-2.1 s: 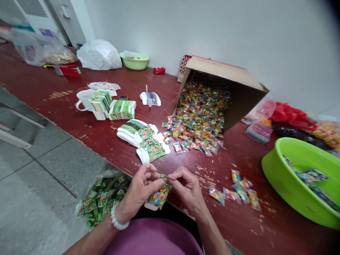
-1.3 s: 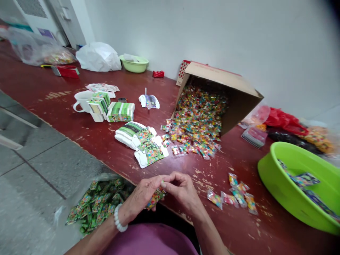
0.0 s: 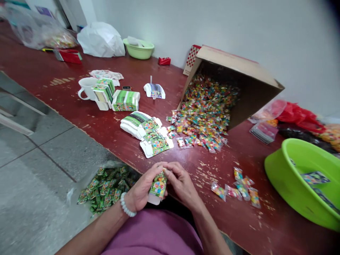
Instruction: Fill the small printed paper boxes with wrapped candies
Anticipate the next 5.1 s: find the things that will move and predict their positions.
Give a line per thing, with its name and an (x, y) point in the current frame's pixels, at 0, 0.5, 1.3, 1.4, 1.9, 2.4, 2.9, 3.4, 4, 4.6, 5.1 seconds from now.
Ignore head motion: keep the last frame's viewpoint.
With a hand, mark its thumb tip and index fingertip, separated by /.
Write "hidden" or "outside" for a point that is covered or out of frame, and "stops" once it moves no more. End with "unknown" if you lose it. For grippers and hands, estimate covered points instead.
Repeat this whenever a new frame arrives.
green printed paper box: (158, 186) (147, 179) (155, 164) (157, 163) (157, 164) (155, 165) (164, 182) (160, 183) (161, 184) (159, 188) (155, 187)
wrapped candy packet: (181, 142) (180, 153) (183, 166) (176, 172) (171, 175) (172, 176) (172, 180) hidden hidden hidden hidden
left hand: (163, 166)/(168, 165) (149, 172)/(147, 159) (163, 171)/(161, 161) (168, 170)/(163, 160) (169, 171)/(162, 161) (168, 170)/(162, 163) (174, 195)/(174, 185) (167, 169)/(172, 176) (165, 169)/(167, 160) (161, 163)/(175, 169) (161, 168)/(167, 166)
right hand: (168, 169)/(162, 163) (185, 159)/(182, 155) (187, 166)/(187, 170) (183, 170)/(182, 172) (179, 176)/(177, 170) (178, 176)/(178, 176) (179, 178)/(175, 179) (180, 170)/(177, 169) (168, 177)/(168, 169) (165, 177)/(166, 179) (151, 200)/(159, 171)

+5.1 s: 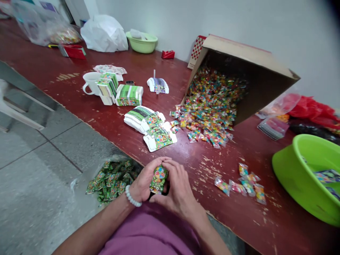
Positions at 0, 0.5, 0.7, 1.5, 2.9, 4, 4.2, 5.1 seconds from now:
green printed paper box: (159, 179) (142, 176) (124, 174) hidden hidden hidden hidden hidden
green printed paper box: (161, 137) (161, 137) (161, 137) (159, 133) (171, 176) (171, 173) (174, 169) (175, 182)
left hand: (164, 161)/(171, 159) (146, 160)/(151, 158) (127, 162)/(130, 160) (144, 146)/(144, 135) (175, 189)/(175, 193) (179, 179)/(176, 183) (179, 176)/(176, 173) (174, 170)/(176, 174)
right hand: (154, 191)/(162, 164) (145, 182)/(153, 151) (165, 147)/(174, 135) (174, 142)/(175, 146) (176, 174)/(173, 169) (176, 172)/(178, 168) (180, 168)/(180, 175) (179, 171)/(181, 166)

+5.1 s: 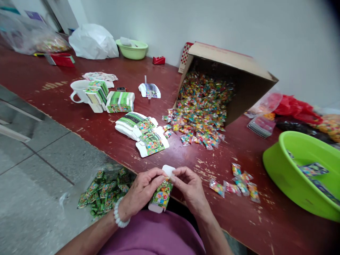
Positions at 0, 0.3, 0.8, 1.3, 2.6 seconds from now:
green printed paper box: (162, 192) (163, 195) (160, 193) (158, 191) (146, 172)
left hand: (165, 178)/(168, 181) (167, 178)/(165, 164) (167, 170)/(175, 169) (166, 171)/(174, 167) (149, 168)/(143, 158)
right hand: (171, 178)/(174, 172) (174, 178)/(174, 180) (167, 179)/(169, 181) (166, 180)/(165, 183) (187, 161)/(191, 156)

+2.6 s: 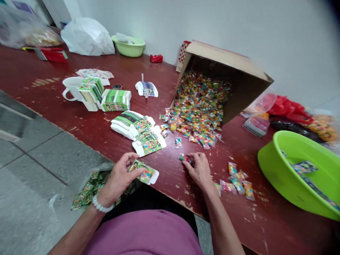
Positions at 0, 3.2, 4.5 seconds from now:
green printed paper box: (143, 172) (145, 171) (156, 183)
wrapped candy packet: (186, 159) (186, 158) (162, 174)
left hand: (145, 168)/(140, 158) (153, 162)/(153, 167) (167, 190)/(168, 180)
right hand: (185, 160)/(188, 156) (197, 159)/(196, 155) (169, 169)/(167, 169)

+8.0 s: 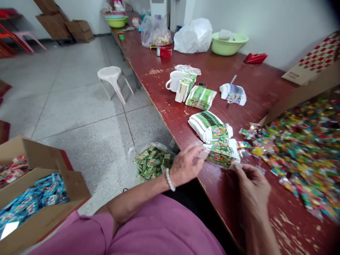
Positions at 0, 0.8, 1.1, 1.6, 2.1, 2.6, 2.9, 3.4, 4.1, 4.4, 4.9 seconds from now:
green printed paper box: (220, 157) (234, 198) (229, 190) (238, 196) (230, 205) (225, 203) (228, 204) (228, 206) (221, 199) (227, 192) (218, 189)
wrapped candy packet: (260, 171) (260, 171) (260, 171) (260, 171) (260, 171) (260, 171) (260, 171) (260, 171) (260, 171) (261, 169) (267, 176)
left hand: (199, 158)/(206, 149) (242, 220)/(236, 215) (244, 207)/(233, 206) (234, 192)/(229, 170) (237, 192)/(233, 183) (228, 175)/(236, 184) (228, 175)/(239, 189) (236, 182)/(239, 191) (231, 181)/(232, 180) (237, 192)/(228, 184) (221, 180)/(216, 172)
right hand: (236, 165)/(240, 166) (251, 189)/(241, 174) (240, 193)/(230, 185) (248, 190)/(248, 180) (243, 192)/(243, 183) (241, 197)/(236, 199) (240, 192)/(237, 196) (235, 199)/(233, 201) (234, 189)/(226, 185) (261, 171)/(265, 172) (271, 180)/(266, 179)

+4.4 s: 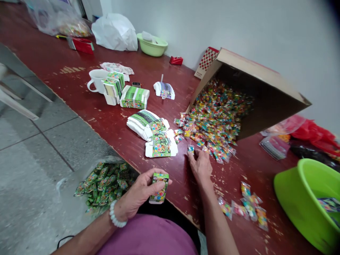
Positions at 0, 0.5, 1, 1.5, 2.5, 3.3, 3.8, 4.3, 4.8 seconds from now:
green printed paper box: (159, 188) (154, 187) (161, 178) (166, 195) (156, 199) (155, 199) hidden hidden hidden
wrapped candy packet: (191, 149) (193, 154) (180, 182) hidden hidden hidden hidden hidden hidden
left hand: (168, 182)/(166, 176) (157, 177)/(156, 171) (160, 177)/(153, 170) (171, 203)/(177, 186) (162, 174)/(171, 179) (163, 178)/(170, 178) (114, 168)/(119, 164) (156, 155)/(155, 143) (157, 154)/(153, 145)
right hand: (190, 152)/(194, 151) (195, 156)/(194, 156) (187, 184)/(183, 182) (183, 181)/(178, 179) (169, 190)/(165, 190) (151, 208)/(159, 184) (172, 160)/(177, 151) (166, 154)/(175, 145) (167, 154)/(174, 149)

